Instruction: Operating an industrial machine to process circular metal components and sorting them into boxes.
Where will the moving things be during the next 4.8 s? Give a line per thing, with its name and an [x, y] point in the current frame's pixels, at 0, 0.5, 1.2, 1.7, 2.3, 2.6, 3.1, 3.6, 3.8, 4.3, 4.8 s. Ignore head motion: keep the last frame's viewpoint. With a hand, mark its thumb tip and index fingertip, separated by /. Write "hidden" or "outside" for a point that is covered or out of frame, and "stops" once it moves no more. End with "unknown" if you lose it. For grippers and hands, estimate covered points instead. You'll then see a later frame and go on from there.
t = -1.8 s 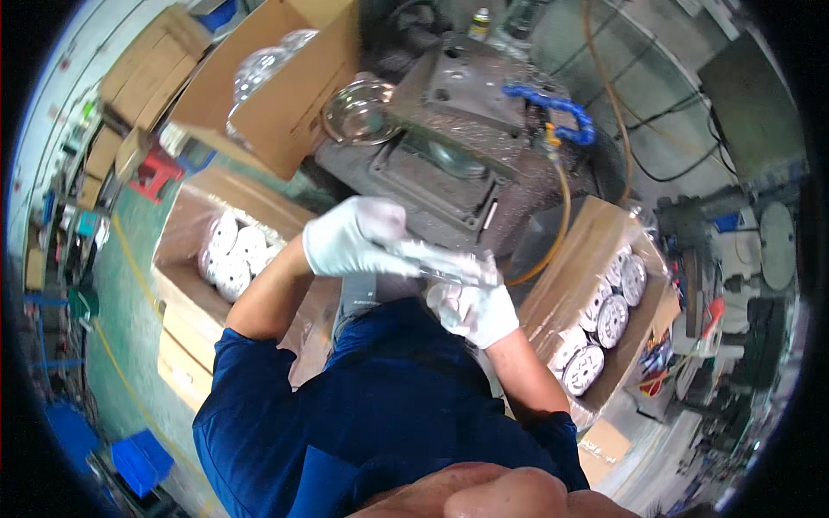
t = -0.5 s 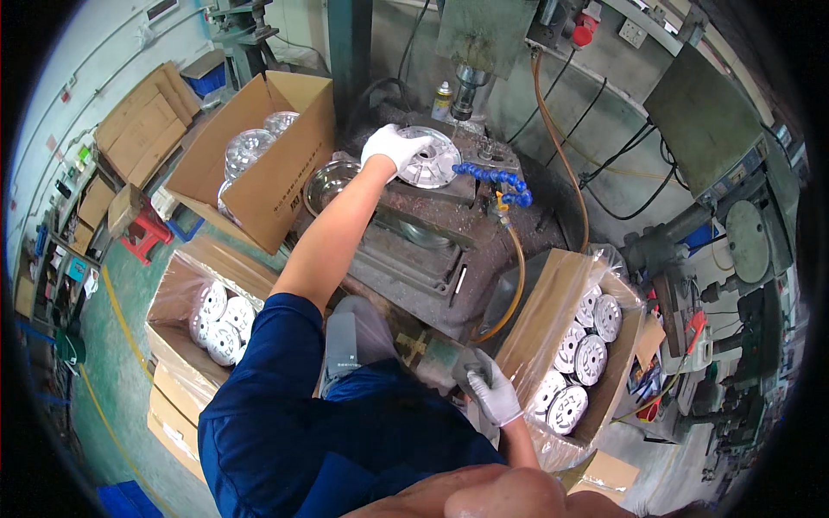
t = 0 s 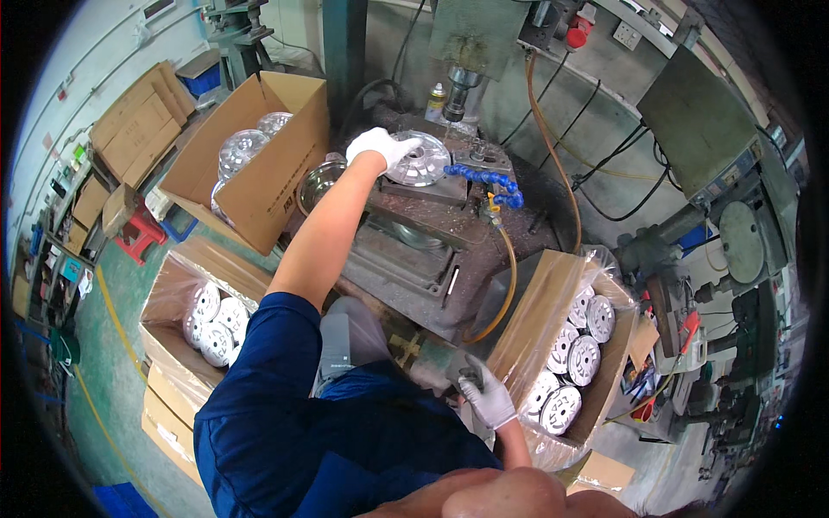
round silver metal disc: [416, 158] [418, 155] [418, 158] [418, 157] [417, 156] [417, 157] [417, 152] [264, 249] [350, 320] [521, 368] [604, 311]
left hand: [422, 144]/[385, 145] [421, 139]/[387, 142] [422, 144]/[386, 141] [423, 143]/[387, 139] [422, 142]/[385, 140] [422, 141]/[387, 141] [409, 124]/[384, 129] [290, 246]/[301, 242] [365, 308]/[376, 317] [463, 344]/[464, 358] [381, 313]/[392, 330]
right hand: [461, 382]/[470, 359] [455, 386]/[463, 367] [450, 384]/[459, 362] [449, 390]/[458, 370] [449, 390]/[458, 368] [451, 393]/[459, 369] [458, 395]/[469, 371] [466, 395]/[481, 368] [443, 373]/[463, 330] [528, 379]/[534, 359] [597, 310]/[595, 310]

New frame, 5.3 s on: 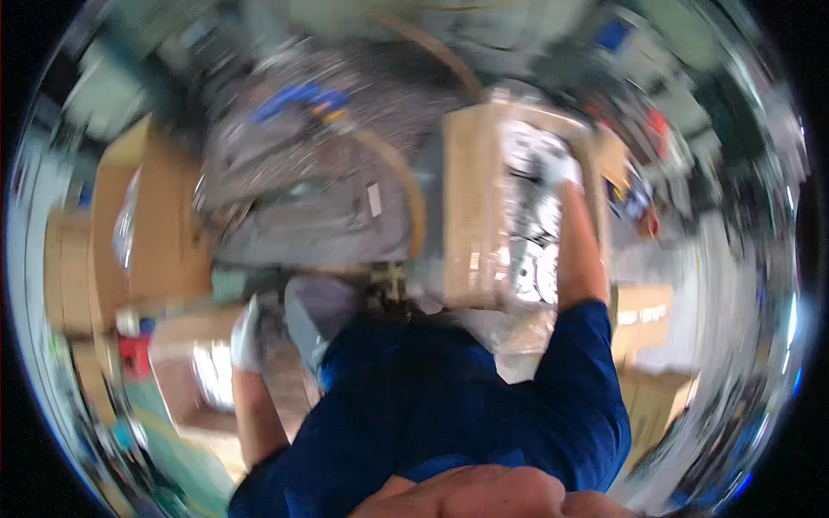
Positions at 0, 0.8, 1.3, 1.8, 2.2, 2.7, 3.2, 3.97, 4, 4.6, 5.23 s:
round silver metal disc: [231, 378] [231, 378] [231, 378] [231, 378] [231, 378] [231, 378] [241, 373] [283, 289] [305, 286] [299, 207] [269, 105]
left hand: [255, 296]/[274, 294] [211, 303]/[288, 244] [299, 269]/[300, 222] [273, 239]/[215, 235] [203, 275]/[245, 223] [187, 372]/[197, 364] [228, 365]/[225, 372] [230, 322]/[234, 305] [245, 326]/[250, 303] [279, 208]/[257, 189] [260, 91]/[226, 104]
right hand: [541, 165]/[552, 162] [320, 319]/[270, 259] [311, 348]/[263, 284] [285, 329]/[303, 327] [305, 318]/[307, 321] [364, 290]/[362, 294] [389, 295]/[386, 291] [317, 257]/[308, 304] [314, 258]/[297, 302] [337, 223]/[331, 210] [424, 297]/[424, 288]

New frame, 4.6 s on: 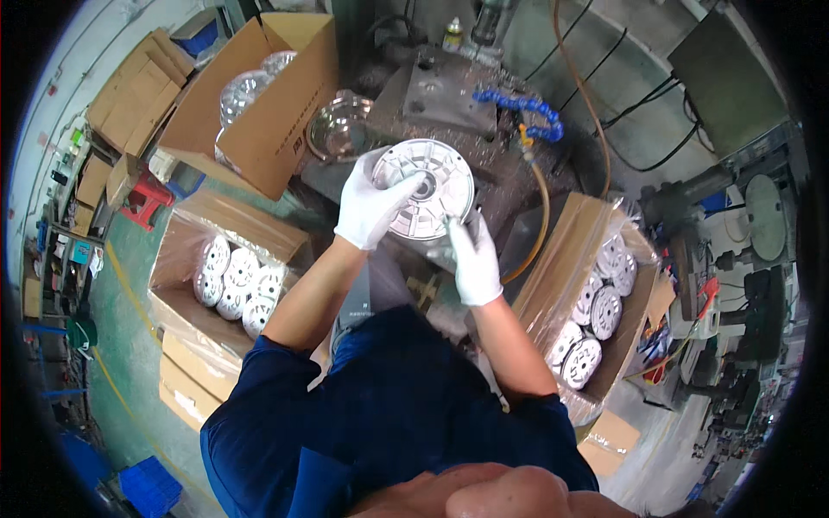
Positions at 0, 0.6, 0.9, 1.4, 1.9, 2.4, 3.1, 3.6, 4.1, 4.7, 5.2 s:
round silver metal disc: [422, 188] [435, 88] [437, 90] [434, 90] [434, 89] [438, 89] [438, 92] hidden hidden [436, 85] [407, 96]
left hand: [418, 178]/[396, 150] [435, 73]/[392, 62] [439, 78]/[401, 75] [437, 79]/[406, 78] [436, 76]/[409, 76] [437, 77]/[409, 75] [432, 78]/[405, 75] [437, 68]/[412, 74] [434, 63]/[415, 71] [436, 69]/[407, 70] [383, 75]/[378, 75]
right hand: [455, 220]/[451, 207] [471, 321]/[471, 314] [468, 322]/[471, 311] [468, 326]/[477, 313] [463, 335]/[472, 325] [468, 333]/[474, 320] [466, 343]/[475, 331] [464, 351]/[472, 335] [465, 347]/[473, 327] [474, 350]/[481, 330] [479, 350]/[487, 334]

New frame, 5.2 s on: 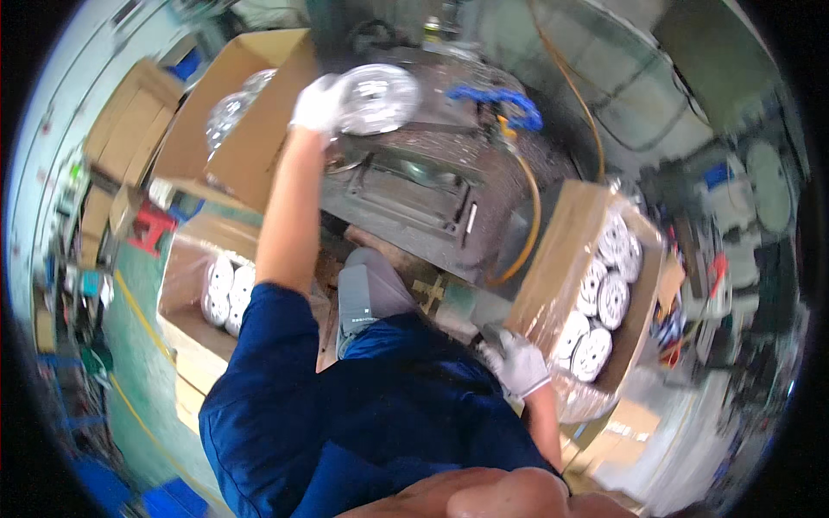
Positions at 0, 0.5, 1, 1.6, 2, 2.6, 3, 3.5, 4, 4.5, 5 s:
round silver metal disc: [376, 100] [425, 314] [600, 289] hidden hidden hidden hidden hidden hidden hidden hidden
round silver metal disc: [220, 275] [220, 275] [220, 275] [220, 275] [220, 275] [220, 275] [220, 275] [214, 285] [213, 283] [181, 281] [368, 215]
left hand: [349, 82]/[345, 83] [435, 276]/[446, 297] [349, 245]/[366, 251] [247, 326]/[239, 319] [268, 335]/[259, 326] [222, 298]/[224, 299] [207, 298]/[215, 299] [201, 295]/[213, 295] [211, 287]/[214, 288] [187, 286]/[193, 272] [331, 225]/[342, 208]
right hand: [483, 346]/[490, 328] [470, 325]/[477, 300] [618, 288]/[617, 288] [641, 264]/[644, 269] [644, 237]/[654, 226] [600, 247]/[605, 221] [581, 267]/[582, 246] [570, 269]/[570, 250] [571, 280]/[569, 259] [482, 273]/[478, 256] [413, 243]/[375, 267]

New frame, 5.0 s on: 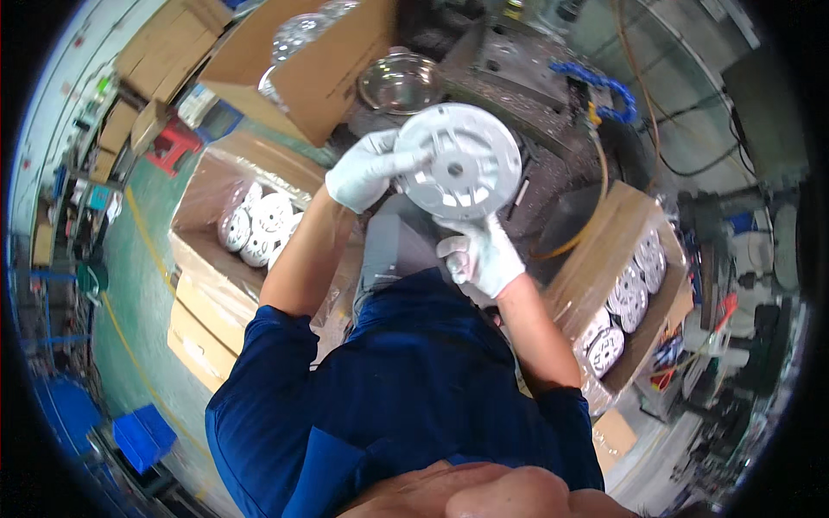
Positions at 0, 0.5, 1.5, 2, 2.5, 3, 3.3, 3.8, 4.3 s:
round silver metal disc: [457, 162] [508, 176] [513, 56] stops
left hand: [421, 160]/[432, 147] [477, 160]/[468, 135] [521, 46]/[473, 17] [518, 47]/[475, 40] stops
right hand: [484, 204]/[438, 217] [529, 198]/[556, 171] [534, 305]/[539, 281] [540, 299]/[547, 274] [543, 306]/[552, 283] [539, 310]/[548, 283] [542, 301]/[550, 275] stops

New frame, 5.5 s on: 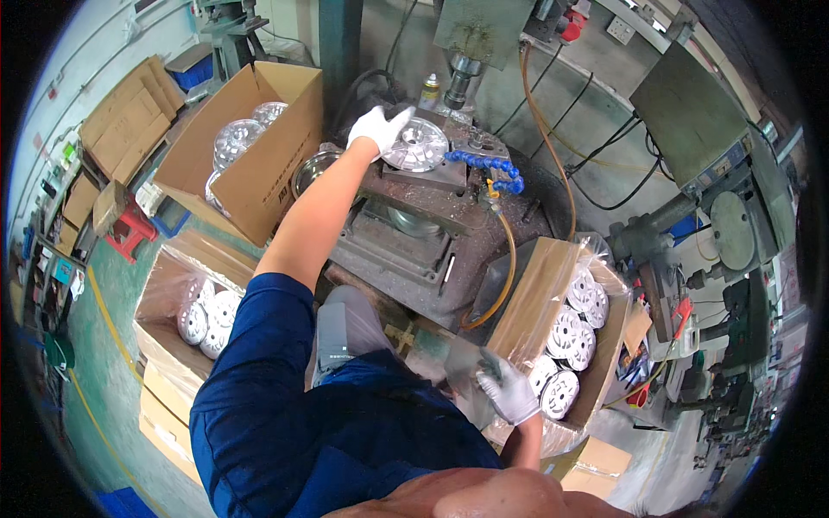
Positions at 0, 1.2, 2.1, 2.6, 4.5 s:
round silver metal disc: [414, 145] [585, 366] [548, 385] hidden [547, 375]
round silver metal disc: [193, 324] hidden hidden [196, 326] [416, 280]
left hand: [414, 117]/[381, 115] [414, 292]/[417, 310] [280, 243]/[294, 251] [183, 315]/[190, 320] [414, 277]/[388, 221]
right hand: [481, 377]/[489, 351] [592, 372]/[596, 363] [556, 378]/[566, 377] [548, 354]/[547, 359] [448, 295]/[439, 276]

